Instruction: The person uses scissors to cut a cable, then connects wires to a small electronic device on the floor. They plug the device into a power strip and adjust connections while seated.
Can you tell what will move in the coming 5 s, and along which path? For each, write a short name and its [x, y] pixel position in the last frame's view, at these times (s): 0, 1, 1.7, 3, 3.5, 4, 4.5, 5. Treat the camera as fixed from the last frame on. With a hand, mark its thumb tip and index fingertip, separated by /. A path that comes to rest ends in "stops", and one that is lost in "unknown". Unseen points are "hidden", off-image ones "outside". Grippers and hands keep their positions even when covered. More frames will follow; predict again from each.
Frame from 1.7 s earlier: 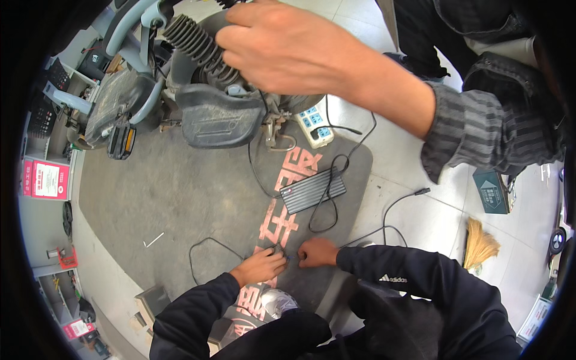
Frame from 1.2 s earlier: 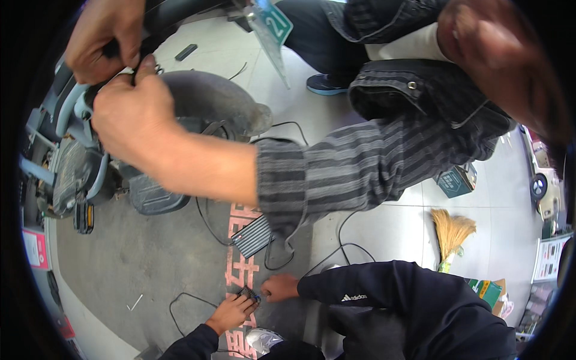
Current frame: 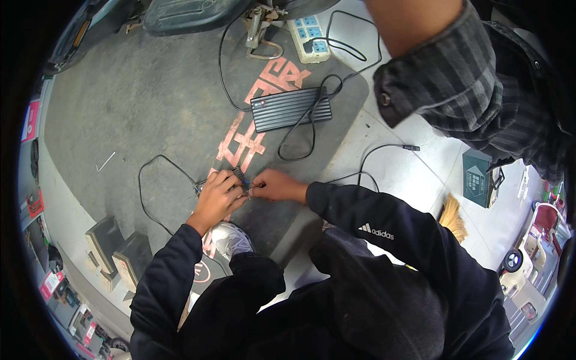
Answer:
small open charger with exposed circuit board: [236, 177] [233, 177] [222, 181] [221, 187] stops
black cable with stripped wire ends: [347, 176] [363, 162] [363, 157] [362, 156] [378, 158] [391, 170] [313, 149] [292, 137]
left hand: [244, 200]/[240, 194] [240, 200]/[240, 194] [243, 201]/[242, 197] [244, 200]/[237, 202] [239, 202]/[235, 206] [238, 198]/[244, 205] stops
right hand: [250, 193]/[253, 195] [250, 192]/[251, 198] [247, 190]/[250, 198] [240, 194]/[245, 202] [239, 195]/[247, 202] [237, 196]/[244, 204] [241, 194]/[247, 203] [259, 192]/[262, 185]

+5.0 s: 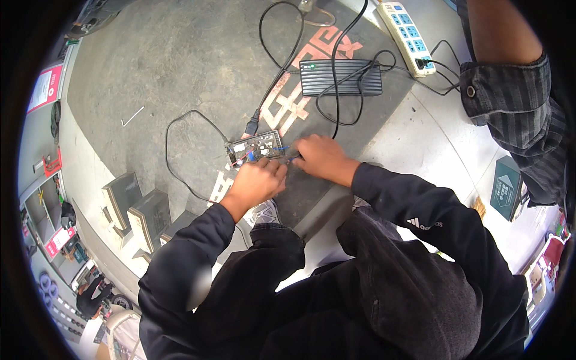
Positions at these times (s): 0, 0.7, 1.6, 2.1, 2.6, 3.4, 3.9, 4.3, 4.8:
small open charger with exposed circuit board: [256, 148] [268, 143] [249, 144] stops
black cable with stripped wire ends: [337, 108] [349, 111] [347, 106] [346, 106] [332, 72] [337, 98] [337, 99] [345, 94] [349, 105]
black power cord with plug: [168, 126] [168, 126] [167, 129] [167, 130] [162, 142] [159, 150] [153, 113] [236, 26] [236, 26]
left hand: [280, 177]/[277, 170] [279, 150]/[277, 144] [244, 251]/[246, 254] [245, 247]/[247, 250] [245, 253]/[246, 256] [247, 235]/[243, 239] [180, 155]/[190, 150] [209, 148]/[232, 123] [241, 194]/[241, 195]
right hand: [295, 160]/[299, 153] [302, 154]/[304, 150] [301, 154]/[303, 152] [301, 152]/[302, 150] [276, 130]/[275, 129] [315, 181]/[304, 179] [282, 151]/[288, 166] [238, 135]/[231, 151] [302, 140]/[306, 139]

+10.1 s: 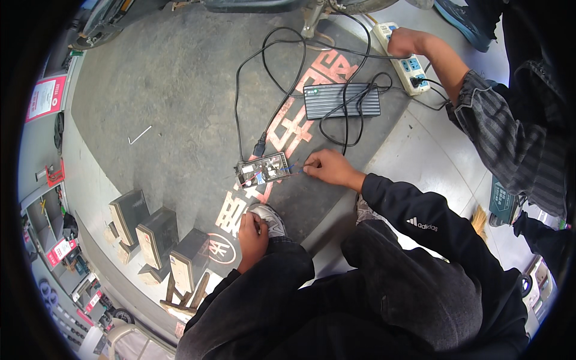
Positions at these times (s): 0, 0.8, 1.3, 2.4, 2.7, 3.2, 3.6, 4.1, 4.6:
black cable with stripped wire ends: [347, 127] [346, 127] [346, 127] [346, 131] [349, 129] [347, 126] [346, 127] [351, 139] [352, 128]
left hand: [262, 221]/[258, 222] [262, 222]/[257, 222] [262, 222]/[257, 222] [263, 222]/[258, 221] [265, 221]/[260, 218] [267, 221]/[261, 220] [266, 219]/[260, 218] [264, 220]/[258, 218] [245, 180]/[242, 182]

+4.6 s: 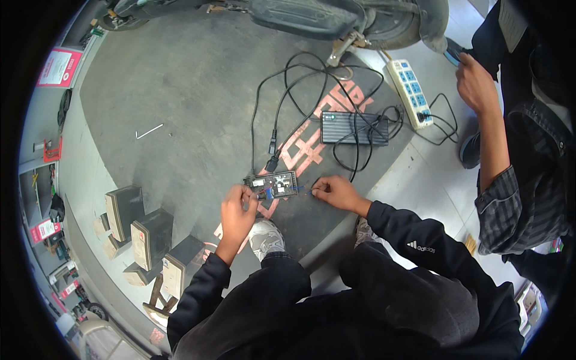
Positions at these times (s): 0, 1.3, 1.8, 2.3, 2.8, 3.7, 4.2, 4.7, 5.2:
small open charger with exposed circuit board: [274, 185] [285, 184] [275, 183] [285, 185] stops
left hand: [252, 194]/[249, 196] [284, 163]/[282, 157] [299, 189]/[304, 180] [296, 181]/[299, 175] [287, 177]/[289, 173] [296, 181]/[291, 181] [287, 188]/[293, 182] [293, 189]/[291, 179] [294, 189]/[293, 181]
right hand: [314, 193]/[316, 191] [312, 194]/[313, 190] [311, 195]/[313, 191] [312, 194]/[312, 191] [302, 187]/[304, 186] [298, 188]/[303, 187] [302, 188]/[303, 184] [298, 187]/[299, 185] [298, 191]/[297, 187]

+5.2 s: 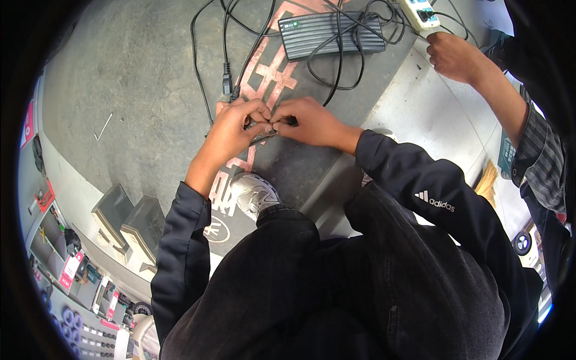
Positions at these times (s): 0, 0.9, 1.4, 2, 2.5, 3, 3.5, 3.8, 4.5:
left hand: [270, 128]/[267, 119] [268, 125]/[262, 118] [260, 128]/[259, 131] [256, 124]/[254, 120] [255, 126]/[256, 126] [254, 125]/[256, 125] [251, 122]/[249, 119] [252, 125]/[251, 124] [261, 132]/[258, 128]
right hand: [276, 129]/[275, 124] [274, 133]/[271, 124] [266, 133]/[263, 127] [265, 129]/[261, 126] [263, 128]/[261, 126] [264, 128]/[262, 126] [262, 126]/[261, 131] [264, 125]/[261, 131] [272, 126]/[265, 120]

